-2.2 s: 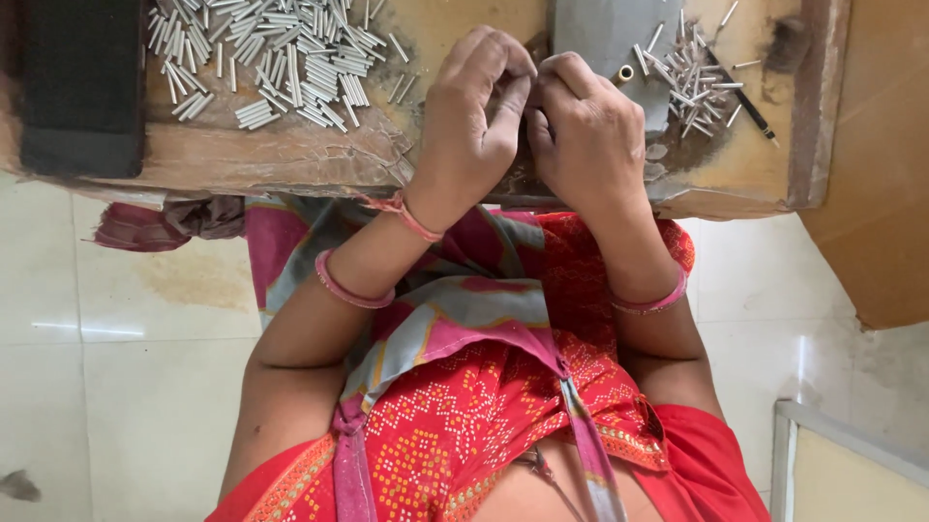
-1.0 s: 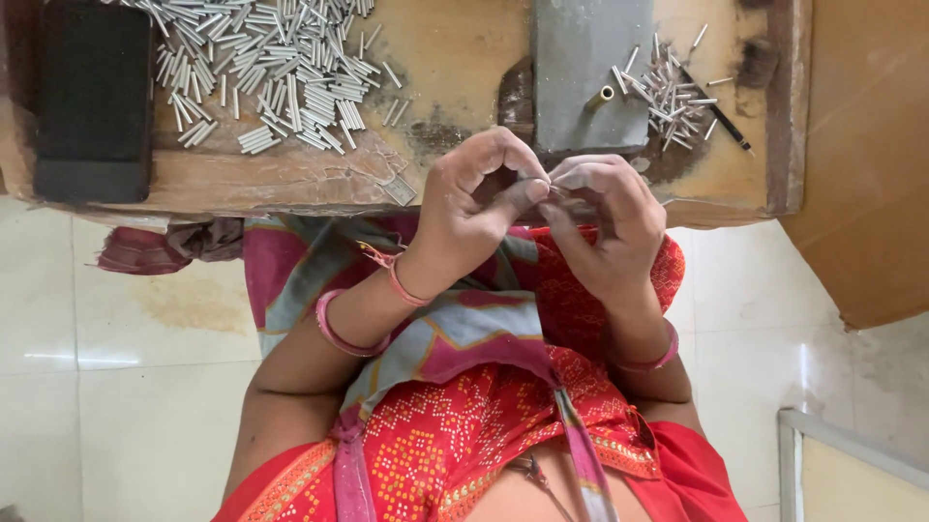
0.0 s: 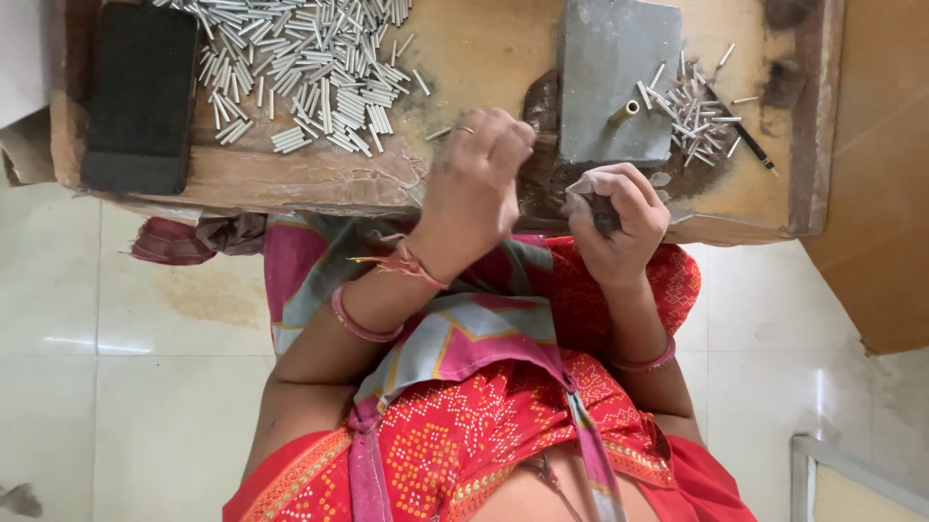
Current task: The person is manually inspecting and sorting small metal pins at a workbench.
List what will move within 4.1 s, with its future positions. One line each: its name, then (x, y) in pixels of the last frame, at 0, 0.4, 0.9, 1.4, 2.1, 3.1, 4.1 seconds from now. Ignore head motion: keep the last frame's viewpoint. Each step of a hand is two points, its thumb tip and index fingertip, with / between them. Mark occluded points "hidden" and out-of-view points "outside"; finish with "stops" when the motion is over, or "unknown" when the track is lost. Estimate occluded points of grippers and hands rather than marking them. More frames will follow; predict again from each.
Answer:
small silver metal pin: hidden hidden hidden (595, 215) (590, 218) (600, 219) (533, 177)
left hand: (507, 155)/(516, 137) (570, 188)/(578, 172) (572, 233)/(585, 205) (581, 222)/(568, 212) (581, 226)/(570, 218) (590, 227)/(578, 218) (521, 176)/(506, 175)
right hand: (579, 196)/(587, 186) (599, 182)/(594, 181) (594, 227)/(595, 210) (613, 222)/(614, 213) (598, 221)/(606, 211) (609, 223)/(620, 213) (543, 186)/(555, 164)

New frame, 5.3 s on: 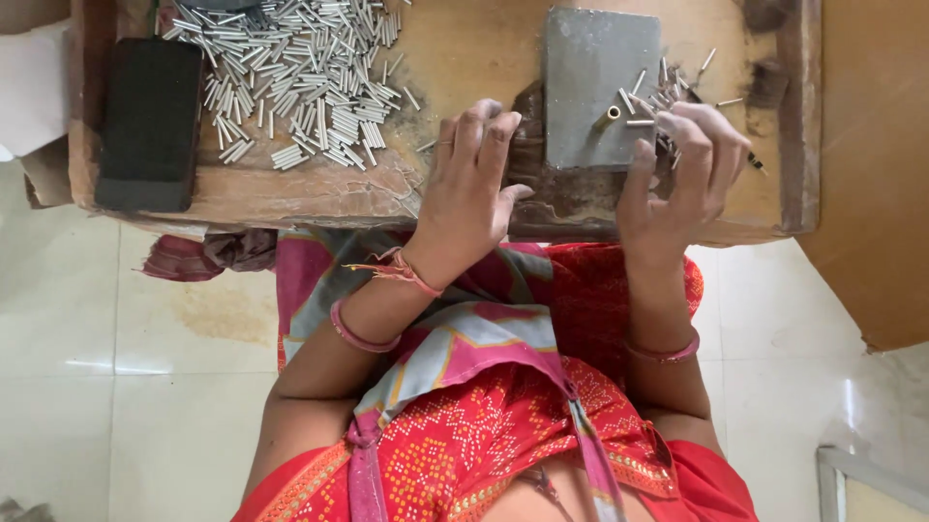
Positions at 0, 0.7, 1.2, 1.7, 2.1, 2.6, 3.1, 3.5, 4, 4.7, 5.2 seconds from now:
small silver metal pin: (425, 146) (425, 146) (425, 146) (425, 146) (425, 146) hidden hidden hidden (565, 219) stops
left hand: (526, 194)/(521, 118) (503, 157)/(512, 123) (509, 168)/(512, 151) (551, 197)/(544, 188) (535, 219)/(527, 215) (457, 168)/(470, 149) (550, 209)/(559, 193) (548, 228)/(564, 207) (556, 223)/(545, 211) (557, 232)/(551, 223) (558, 234)/(547, 222)
right hand: (648, 140)/(664, 123) (531, 157)/(532, 141) (559, 157)/(561, 156) (557, 224)/(569, 198) (549, 218)/(553, 212) (553, 211)/(560, 201) (580, 204)/(573, 198) (583, 227)/(573, 204) (590, 229)/(591, 220) (585, 233)/(588, 222) (583, 232)/(583, 224)

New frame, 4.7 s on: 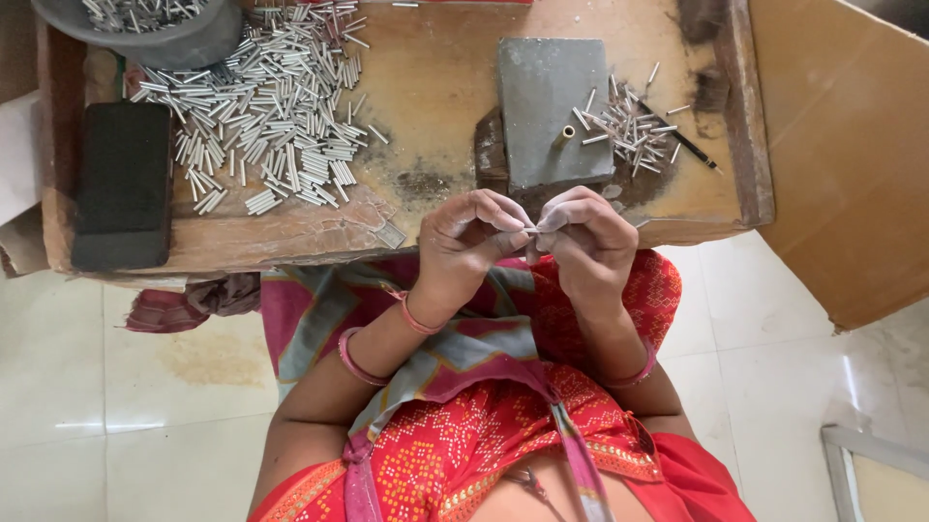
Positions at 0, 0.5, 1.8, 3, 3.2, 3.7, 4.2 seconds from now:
small silver metal pin: (531, 229) (533, 232) (537, 233) (549, 241) hidden hidden hidden
left hand: (525, 238)/(517, 230) (526, 240)/(514, 230) (527, 240)/(517, 232) (540, 242)/(525, 244) (538, 233)/(526, 237) (539, 212)/(481, 110) (453, 89)/(489, 67)
right hand: (550, 237)/(551, 226) (549, 236)/(547, 228) (537, 246)/(543, 213) (549, 239)/(557, 236) (534, 238)/(540, 233) (602, 135)/(627, 119) (493, 152)/(485, 141)

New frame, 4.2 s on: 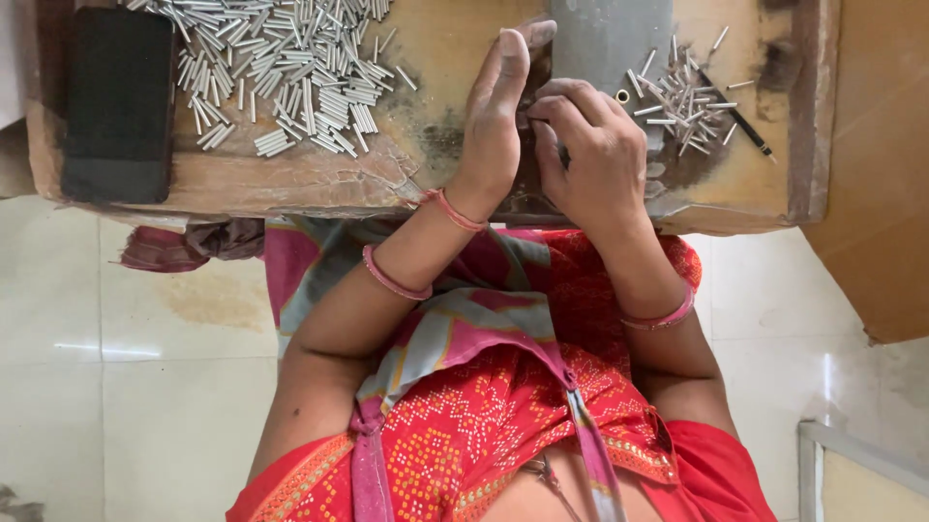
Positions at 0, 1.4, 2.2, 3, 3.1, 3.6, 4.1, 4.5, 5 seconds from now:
small silver metal pin: (406, 78) (406, 78) hidden hidden hidden (589, 212) (594, 229) (590, 224) (598, 236)
left hand: (508, 45)/(548, 21) (552, 182)/(551, 175) (415, 100)/(424, 82) (571, 226)/(593, 208) (577, 233)/(594, 202) (574, 231)/(596, 222) (583, 237)/(572, 226) (581, 235)/(571, 223) (585, 239)/(577, 230)
right hand: (543, 126)/(537, 112) (556, 225)/(556, 202) (580, 203)/(583, 197) (606, 203)/(596, 201) (602, 208)/(597, 207) (611, 232)/(612, 222) (616, 234)/(618, 226) (603, 235)/(607, 225) (608, 236)/(613, 227)

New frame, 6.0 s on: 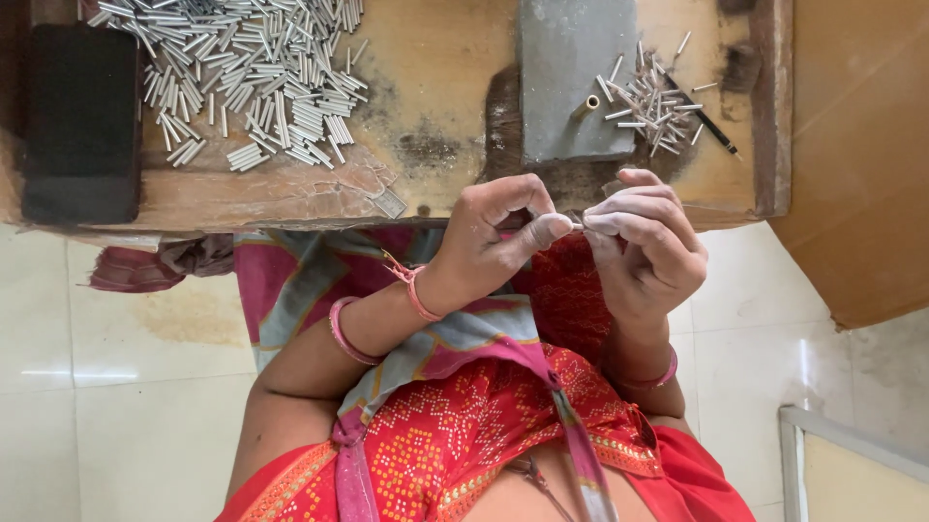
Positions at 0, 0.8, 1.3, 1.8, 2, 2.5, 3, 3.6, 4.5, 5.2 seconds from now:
large pile of silver metal pins: (254, 73) (254, 73) (254, 73) (254, 73) (258, 73) (262, 58) (291, 61) (313, 75) stops
left hand: (564, 225)/(543, 231) (574, 237)/(558, 236) (574, 255)/(555, 246) (493, 86)/(475, 55) (380, 28)/outside (360, 137)/(342, 45) (367, 141)/(338, 19) (506, 49)/(533, 48) (482, 151)/(488, 115) (533, 200)/(551, 165)
right hand: (585, 220)/(599, 216) (592, 230)/(602, 226) (588, 249)/(589, 240) (643, 155)/(644, 143) (685, 116)/(714, 102) (681, 135)/(681, 136) (567, 163)/(568, 156) (508, 153)/(501, 142) (507, 142)/(508, 130) (560, 191)/(556, 178)

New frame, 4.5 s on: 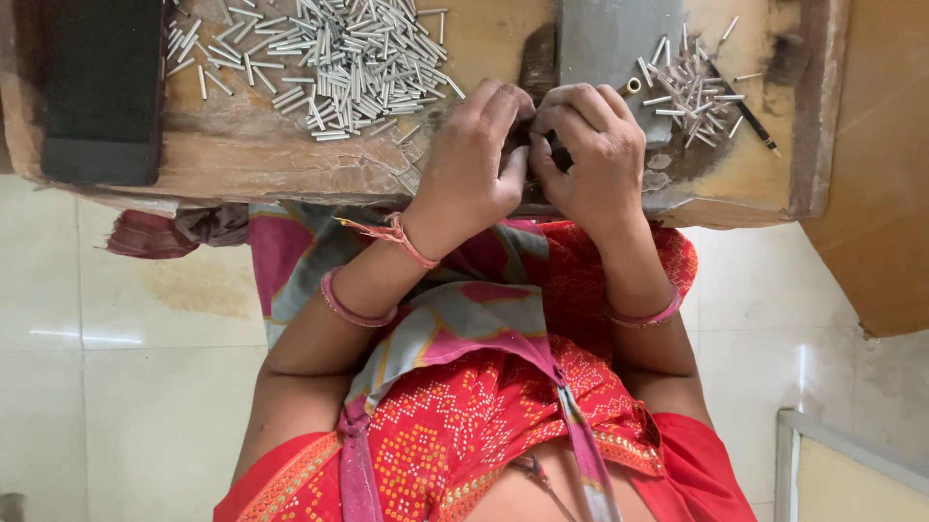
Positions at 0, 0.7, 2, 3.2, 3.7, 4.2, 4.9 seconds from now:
small silver metal pin: hidden (452, 125) hidden (614, 203) (614, 218) (614, 217) (625, 234)
left hand: (514, 147)/(525, 109) (569, 206)/(594, 171) (441, 141)/(447, 122) (587, 235)/(606, 219) (589, 222)/(581, 212) (584, 221)/(576, 209) (605, 231)/(589, 228)
right hand: (540, 138)/(543, 126) (592, 195)/(589, 181) (580, 194)/(587, 192) (597, 224)/(603, 213) (621, 219)/(622, 210) (602, 216)/(616, 187) (613, 228)/(635, 227)

